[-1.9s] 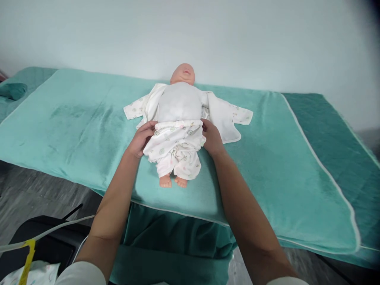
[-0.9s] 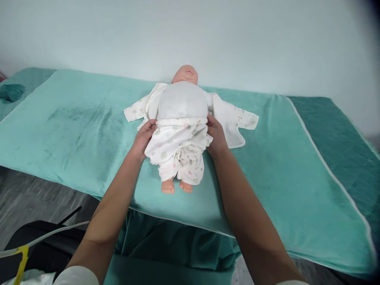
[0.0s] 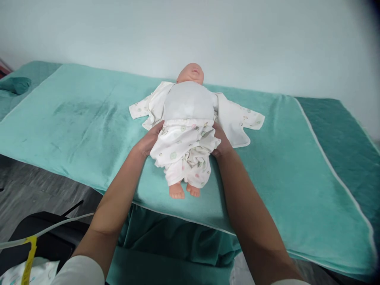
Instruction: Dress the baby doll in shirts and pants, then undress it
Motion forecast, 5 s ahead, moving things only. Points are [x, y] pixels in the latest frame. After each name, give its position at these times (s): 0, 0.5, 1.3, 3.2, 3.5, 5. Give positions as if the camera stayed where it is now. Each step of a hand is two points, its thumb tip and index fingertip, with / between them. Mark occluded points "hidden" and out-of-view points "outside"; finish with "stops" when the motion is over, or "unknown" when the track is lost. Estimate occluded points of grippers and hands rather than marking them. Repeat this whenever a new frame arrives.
baby doll: [189, 105] [188, 104] [188, 103] [195, 90] stops
white printed baby pants: [186, 150] [184, 149] [184, 150] [183, 146] [183, 139] [184, 139]
right hand: [197, 126]/[198, 122] [196, 127]/[198, 121] [196, 125]/[199, 124] [200, 107]/[204, 110] [202, 101]/[206, 107] [200, 95]/[193, 95]

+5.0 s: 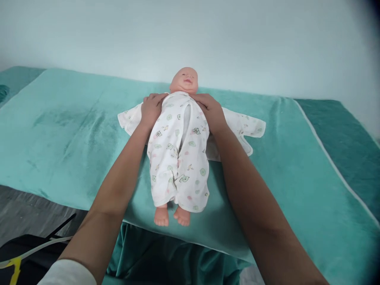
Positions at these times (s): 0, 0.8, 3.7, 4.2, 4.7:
left hand: [161, 101]/[168, 97] [160, 120]/[160, 123] unknown
right hand: [194, 102]/[187, 103] [196, 123]/[198, 123] [197, 123]/[197, 122] unknown

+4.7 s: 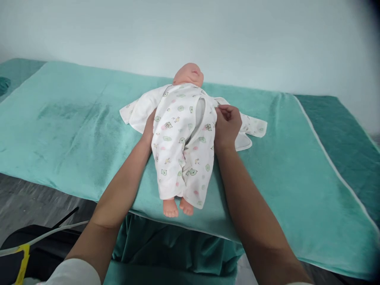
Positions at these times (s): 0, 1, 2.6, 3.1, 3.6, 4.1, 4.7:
white printed baby pants: [185, 142] [182, 143] [183, 144] [183, 144] [180, 146] [176, 148] [178, 155]
left hand: [165, 112]/[169, 111] [177, 91]/[173, 93] [171, 88]/[168, 92] [163, 97]/[171, 94] [148, 186]/[150, 181] [154, 195]/[156, 193] [155, 215]/[161, 209]
right hand: [215, 109]/[217, 107] [194, 86]/[200, 93] [199, 92]/[202, 93] [199, 96]/[194, 92] [188, 199]/[185, 182] [176, 196]/[170, 196] [199, 209]/[197, 200]

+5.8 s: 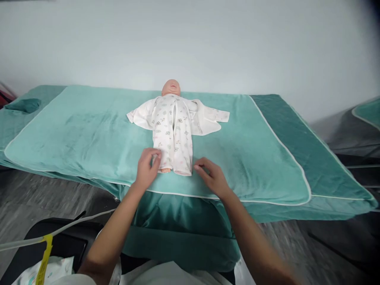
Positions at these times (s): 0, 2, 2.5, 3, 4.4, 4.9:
right hand: [194, 166]/[194, 169] [198, 129]/[198, 126] [198, 128]/[198, 126] [199, 129]/[197, 126] [191, 137]/[188, 134] [192, 136]/[188, 134]

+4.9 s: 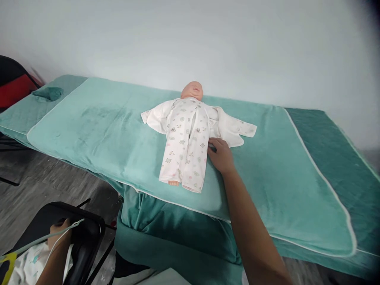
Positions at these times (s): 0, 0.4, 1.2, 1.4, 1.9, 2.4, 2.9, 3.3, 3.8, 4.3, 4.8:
white printed baby shirt: [219, 123] [219, 123] [219, 123] [226, 124] [226, 126] [225, 127] [223, 128] [219, 125] [203, 121] [192, 119] [187, 123]
right hand: [208, 147]/[204, 143] [208, 147]/[204, 143] [201, 141]/[199, 146] [203, 143]/[201, 142] [200, 147]/[199, 143] [203, 151]/[200, 151] [232, 140]/[239, 139] [225, 122]/[231, 124] [210, 143]/[207, 138] [205, 115]/[203, 116] [189, 103]/[187, 99]

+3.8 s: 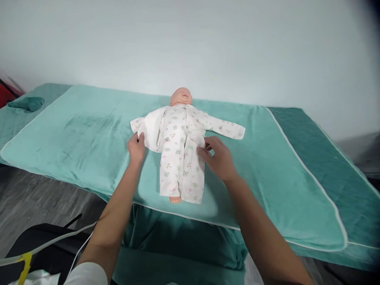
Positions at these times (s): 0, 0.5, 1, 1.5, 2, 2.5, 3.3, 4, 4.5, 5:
white printed baby shirt: [192, 126] [181, 124] [177, 127] [181, 131] [183, 136] stops
left hand: [142, 133]/[141, 142] [188, 141]/[189, 139] [187, 146]/[191, 142] [169, 146]/[169, 153] [181, 105]/[182, 107] [182, 98]/[184, 100] [183, 104]/[184, 105] [183, 104]/[183, 104] stops
right hand: [201, 149]/[198, 144] [193, 121]/[192, 122] [178, 108]/[175, 105] [193, 105]/[190, 103] [187, 111]/[191, 112] [188, 102]/[189, 105] [188, 104]/[187, 106] [185, 105]/[185, 106] [183, 112]/[185, 108] [180, 112]/[185, 106]

